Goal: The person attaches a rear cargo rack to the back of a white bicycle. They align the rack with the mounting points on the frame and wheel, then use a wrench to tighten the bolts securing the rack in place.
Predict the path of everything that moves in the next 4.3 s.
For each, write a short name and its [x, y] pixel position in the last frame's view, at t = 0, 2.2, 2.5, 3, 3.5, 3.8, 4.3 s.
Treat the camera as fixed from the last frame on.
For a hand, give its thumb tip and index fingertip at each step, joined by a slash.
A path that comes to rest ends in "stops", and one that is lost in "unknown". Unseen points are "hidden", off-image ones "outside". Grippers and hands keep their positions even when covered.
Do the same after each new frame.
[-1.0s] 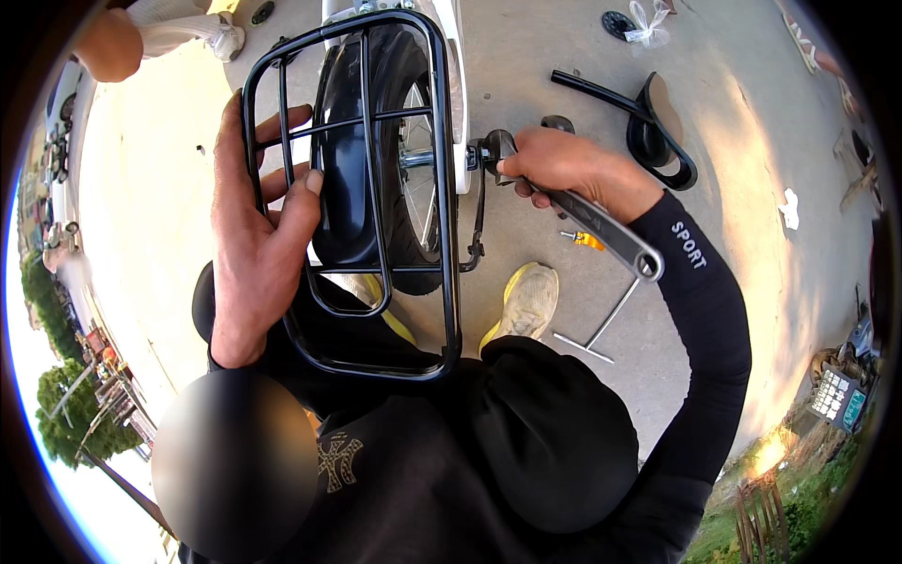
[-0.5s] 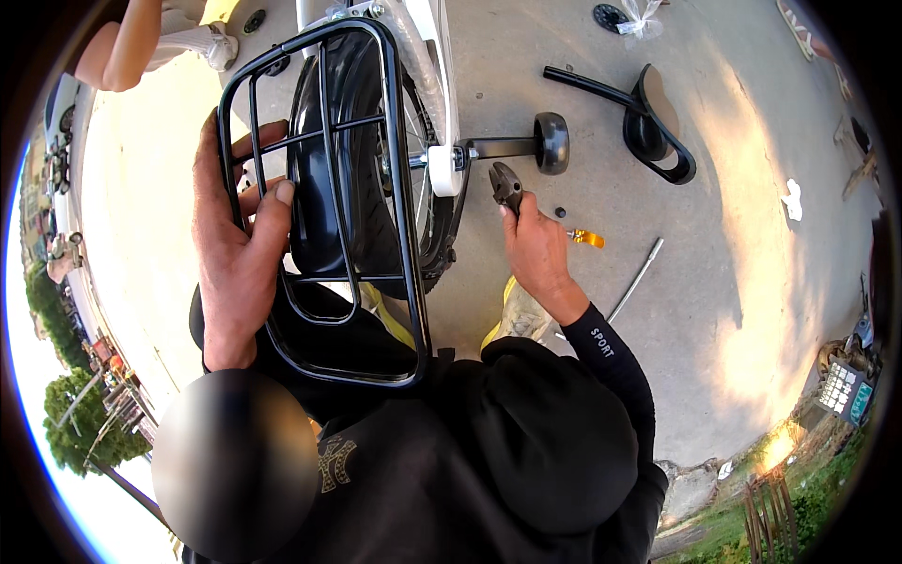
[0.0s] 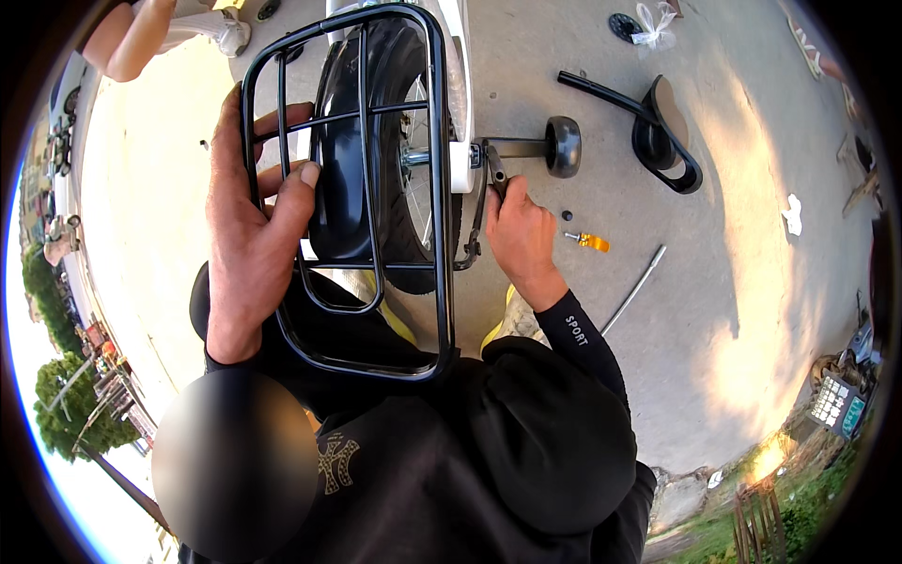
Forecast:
adjustable steel wrench: [500, 186] [503, 227] [500, 227] [502, 233] [505, 242] [536, 81] [574, 92]
right hand: [491, 192]/[509, 195] [505, 170]/[482, 204] [509, 183]/[487, 209] [506, 172]/[471, 204] [507, 292]/[490, 224] [522, 84]/[519, 81] [582, 70]/[578, 85]

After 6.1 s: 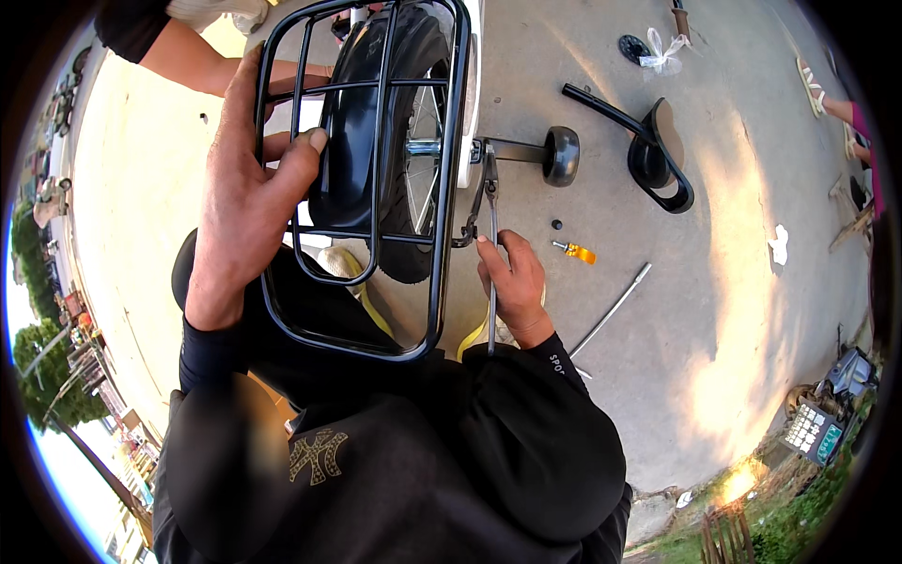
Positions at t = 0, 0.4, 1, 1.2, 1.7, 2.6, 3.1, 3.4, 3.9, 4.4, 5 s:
adjustable steel wrench: [493, 237] [536, 220] [511, 100] [509, 121] [598, 178] [537, 234] [503, 228] [498, 237] [505, 240] [556, 113] [568, 99]
right hand: [488, 257]/[486, 236] [511, 209]/[512, 190] [496, 71]/[508, 95] [499, 93]/[506, 115] [579, 163]/[576, 163] [527, 235]/[533, 214] [503, 251]/[512, 221] [504, 227]/[484, 213] [500, 224]/[480, 193] [521, 124]/[519, 132] [561, 84]/[560, 99]

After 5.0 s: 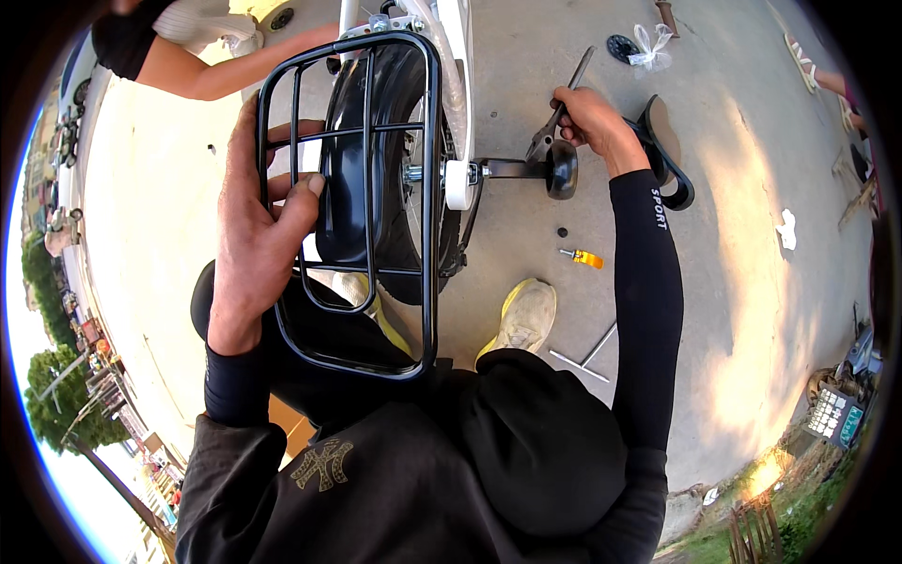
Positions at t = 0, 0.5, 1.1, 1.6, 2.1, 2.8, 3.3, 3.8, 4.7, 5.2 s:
adjustable steel wrench: [561, 107] [518, 265] [509, 267] [520, 253] [584, 208] [526, 211] [501, 202] [495, 199] [541, 105] [545, 109]
right hand: [552, 93]/[554, 108] [514, 267]/[510, 246] [498, 264]/[498, 241] [518, 258]/[509, 238] [582, 238]/[592, 200] [514, 215]/[527, 200] [490, 214]/[506, 195] [486, 209]/[501, 204] [507, 136]/[505, 127] [536, 92]/[537, 113]

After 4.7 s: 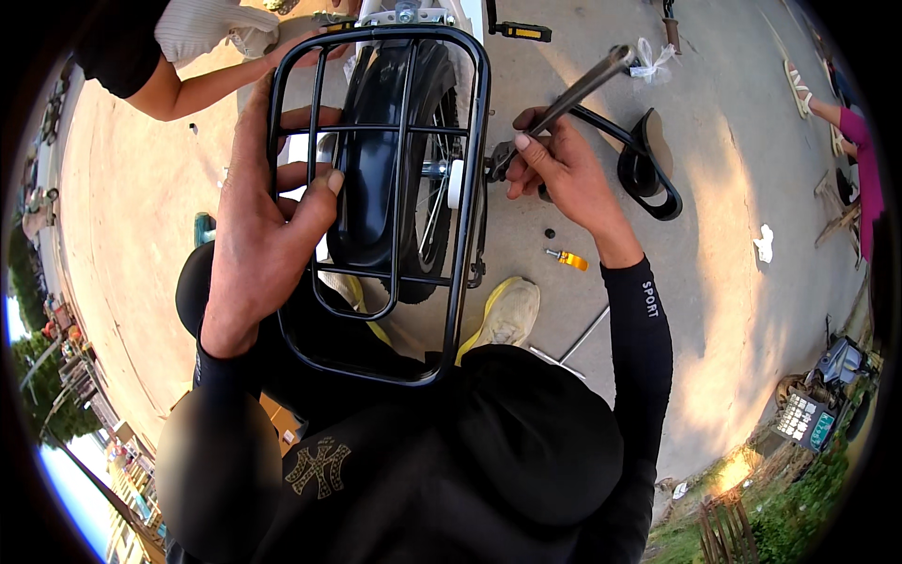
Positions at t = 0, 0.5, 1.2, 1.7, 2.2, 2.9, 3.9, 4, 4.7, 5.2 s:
adjustable steel wrench: [554, 111] [550, 113] [582, 207] [511, 211] [495, 201] [506, 250] [524, 110] [514, 106] [600, 161] [511, 242]
left hand: [324, 177]/[278, 74] [328, 170]/[281, 75] [320, 172]/[277, 73] [320, 172]/[275, 72] [325, 176]/[284, 77] [331, 168]/[285, 76] [327, 201]/[279, 91] [327, 201]/[276, 93] [315, 192]/[274, 87] [318, 189]/[280, 80]
right hand: [517, 138]/[514, 128] [544, 95]/[541, 116] [584, 216]/[603, 187] [505, 222]/[518, 208] [487, 215]/[505, 214] [490, 233]/[509, 207] [525, 65]/[526, 88] [494, 97]/[499, 121] [582, 152]/[572, 159] [507, 256]/[508, 249]

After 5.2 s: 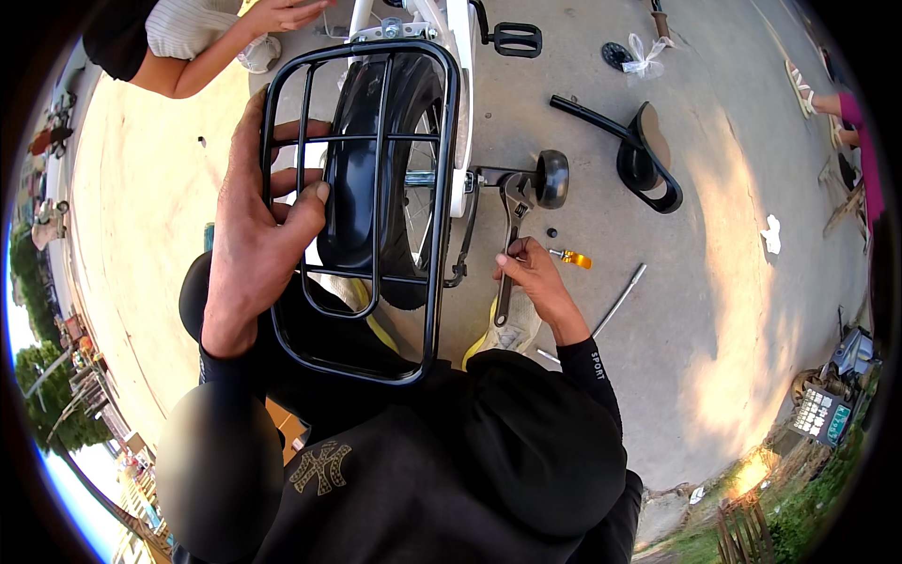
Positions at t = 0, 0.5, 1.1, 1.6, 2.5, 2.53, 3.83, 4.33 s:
adjustable steel wrench: [510, 243] [515, 226] [495, 222] [497, 210] [490, 198] [492, 200] [527, 256] [509, 232]
left hand: [311, 188]/[274, 91] [317, 186]/[276, 91] [310, 189]/[268, 97] [308, 183]/[269, 95] [290, 181]/[247, 100] [291, 183]/[247, 101] [296, 187]/[256, 102] [342, 180]/[307, 83]
right hand: [506, 257]/[508, 250] [506, 234]/[512, 225] [484, 236]/[497, 215] [484, 226]/[498, 208] [468, 221]/[486, 200] [468, 222]/[486, 199] [513, 266]/[521, 257] [514, 244]/[522, 235]

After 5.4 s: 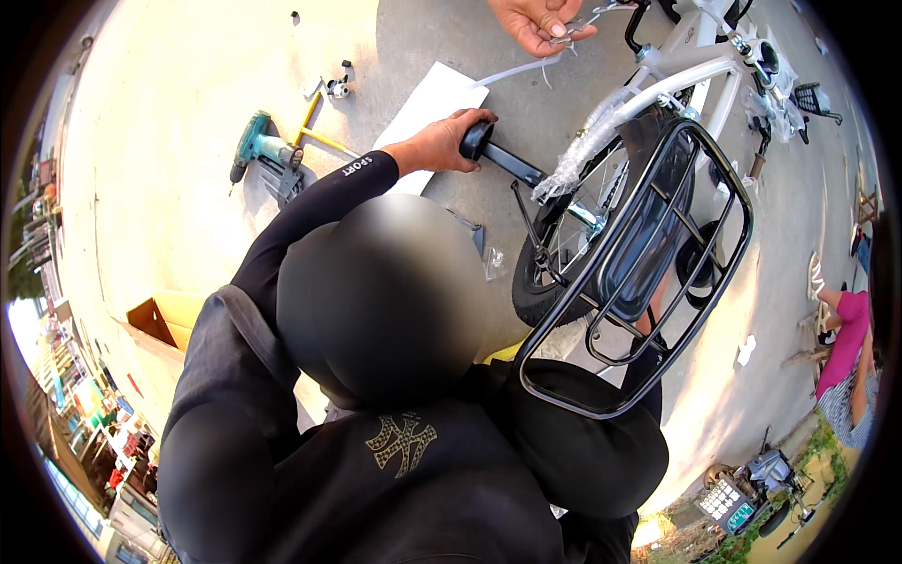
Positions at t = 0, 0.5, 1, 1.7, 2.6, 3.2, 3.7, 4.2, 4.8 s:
adjustable steel wrench: hidden [605, 298] [605, 298] [605, 298] [577, 293] [629, 311] [634, 327] hidden hidden
left hand: [476, 167]/[496, 118] [467, 123]/[476, 95] [539, 405]/[625, 366] [552, 365]/[655, 342] [594, 347]/[639, 235] [690, 172]/[653, 155] [706, 164]/[678, 109] [735, 183]/[695, 169] [720, 174]/[732, 173]
right hand: [632, 245]/[656, 228] [616, 251]/[651, 228] [607, 235]/[619, 224] [586, 226]/[588, 222] [559, 277]/[565, 274] [615, 300]/[611, 309] [613, 293]/[624, 291] [621, 301]/[617, 306] [663, 308]/[661, 317]

